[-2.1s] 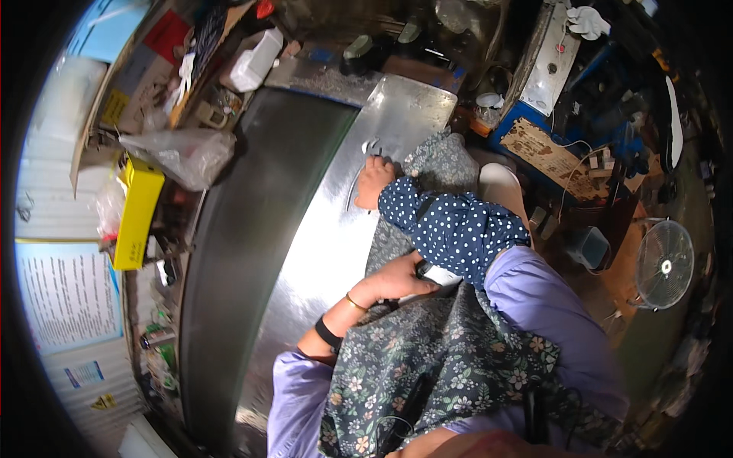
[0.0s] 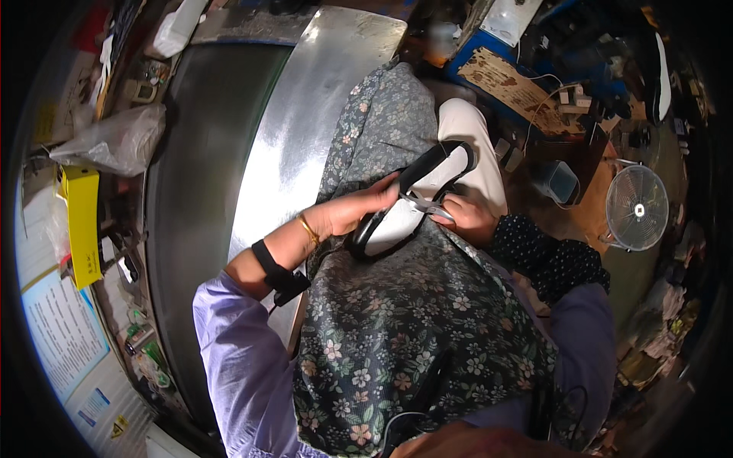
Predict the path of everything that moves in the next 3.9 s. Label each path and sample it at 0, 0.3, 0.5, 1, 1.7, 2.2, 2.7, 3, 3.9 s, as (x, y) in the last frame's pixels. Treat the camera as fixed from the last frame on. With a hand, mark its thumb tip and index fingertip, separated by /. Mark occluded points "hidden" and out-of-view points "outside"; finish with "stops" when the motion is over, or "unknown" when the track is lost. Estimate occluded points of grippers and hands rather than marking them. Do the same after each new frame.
metal lasting pliers: (428, 207) (448, 227) (465, 221) (419, 189) (344, 73) stops
black loafer on green last: (410, 200) (415, 212) (418, 211) (401, 199) (313, 130) stops
black loafer on green last: (660, 76) (660, 76) (660, 76) (660, 76) (660, 76) (655, 72) (541, 56) (426, 129) outside
left hand: (402, 192)/(408, 178) (426, 205)/(418, 182) (421, 211)/(396, 183) (381, 228)/(385, 183) (377, 206)/(377, 189) (380, 193)/(380, 188) (422, 114)/(422, 100) (360, 58)/(395, 65) (315, 120)/(284, 113)
right hand: (433, 224)/(440, 213) (459, 242)/(466, 232) (461, 241)/(470, 234) (425, 208)/(439, 204) (437, 99)/(433, 82) (646, 76)/(653, 77) (512, 124)/(562, 89) (450, 168)/(471, 103) (379, 33)/(390, 16)

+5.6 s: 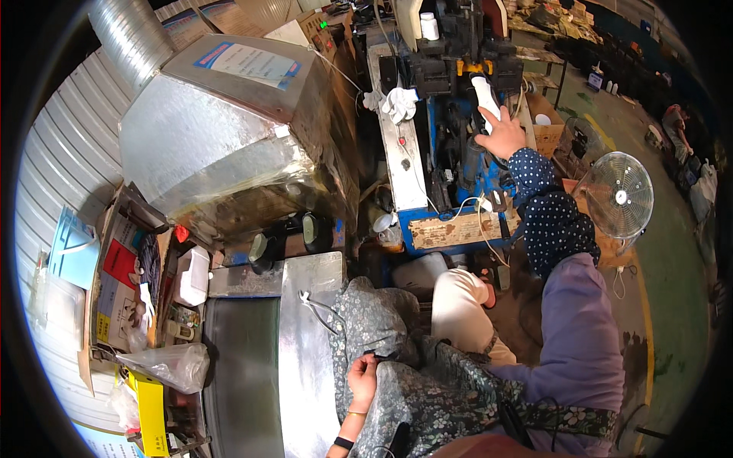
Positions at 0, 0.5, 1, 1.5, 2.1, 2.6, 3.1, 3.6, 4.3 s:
black loafer on green last: (488, 105) (477, 82) (496, 101) (493, 113) (489, 126) stops
black loafer on green last: outside outside outside (240, 446) (349, 364) (357, 363) (353, 362) (370, 352) (358, 355)
left hand: (371, 359)/(372, 358) (358, 372)/(361, 368) outside (263, 443)/(267, 442) (381, 339)/(342, 319) (374, 330)/(345, 322) (362, 329)/(356, 316) (366, 314)/(360, 310) (345, 331)/(356, 340)
right hand: (482, 140)/(482, 109) (483, 103)/(486, 83) (477, 123)/(465, 113) (439, 273)/(435, 262) (364, 312)/(361, 306) (361, 325)/(352, 320) (394, 320)/(396, 327) (379, 324)/(380, 313) (372, 350)/(385, 323)

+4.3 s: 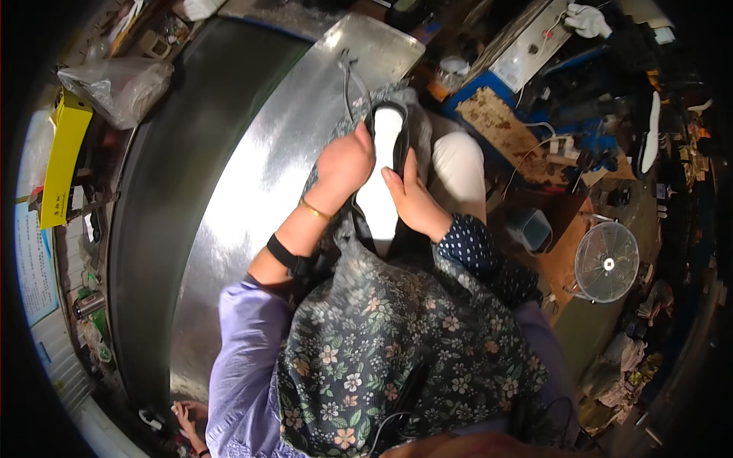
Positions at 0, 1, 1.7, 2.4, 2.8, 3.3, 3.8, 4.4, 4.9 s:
black loafer on green last: (649, 133) (649, 133) (658, 126) (389, 232) (377, 164) (341, 2) outside stops
black loafer on green last: (384, 174) (342, 160) (299, 152) (299, 152) (299, 152) (313, 146) (476, 101) (654, 130) (653, 116)
left hand: (368, 130)/(365, 148) (327, 172)/(307, 146) (360, 194)/(361, 177) (412, 204)/(394, 178) (287, 142)/(279, 132) (330, 148)/(300, 127) (416, 137)/(408, 106) (377, 182)/(378, 173) (371, 166)/(375, 159)
right hand: (385, 175)/(412, 154) (452, 127)/(447, 111) (635, 139)/(661, 134) (437, 244)/(413, 190) (465, 178)/(444, 140) (341, 30)/(358, 12) (496, 145)/(484, 104) (649, 131)/(658, 128) (628, 121)/(649, 116)

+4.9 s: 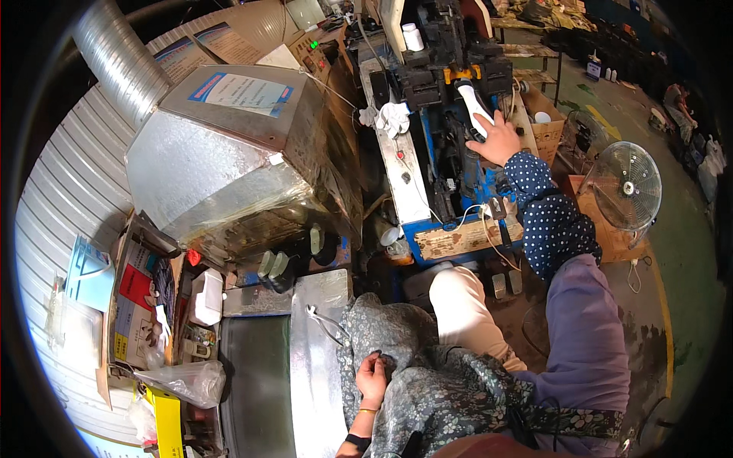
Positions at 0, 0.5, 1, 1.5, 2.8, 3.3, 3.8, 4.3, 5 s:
black loafer on green last: (474, 112) (472, 100) (466, 86) (465, 81) (467, 79) (467, 81) (477, 105) (361, 307) (247, 342)
left hand: (379, 360)/(379, 354) (376, 357)/(376, 352) (370, 356)/(372, 354) (369, 353)/(372, 352) (372, 353)/(374, 351) (372, 352)/(375, 350) (372, 350)/(374, 349) (311, 341)/(340, 324) (249, 355)/(244, 344)
right hand: (475, 144)/(477, 113) (471, 126)/(475, 103) (464, 104)/(469, 86) (461, 101)/(466, 82) (463, 95)/(481, 67) (461, 93)/(473, 73) (482, 136)/(487, 103) (400, 334)/(384, 301) (425, 321)/(415, 307)

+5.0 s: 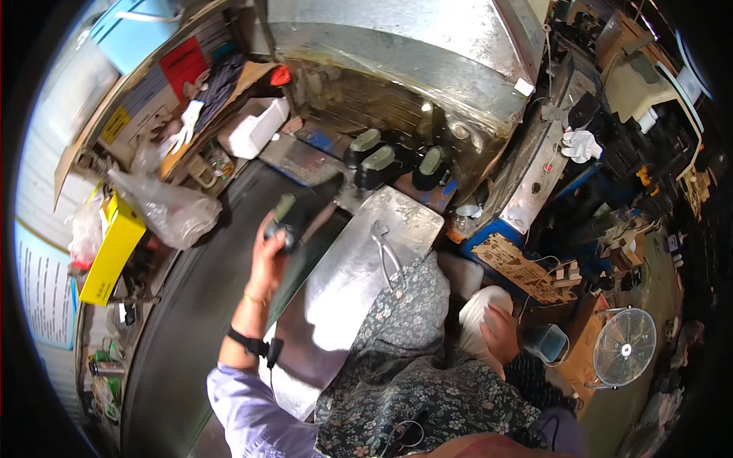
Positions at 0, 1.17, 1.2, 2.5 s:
black loafer on green last: (291, 220) (340, 138) stops
left hand: (283, 237)/(279, 215) (439, 241)/(441, 218) (439, 242)/(441, 219) (439, 246)/(440, 224)
right hand: (480, 328)/(483, 310) (572, 127)/(580, 120) (577, 119)/(587, 114) (585, 106)/(595, 108)

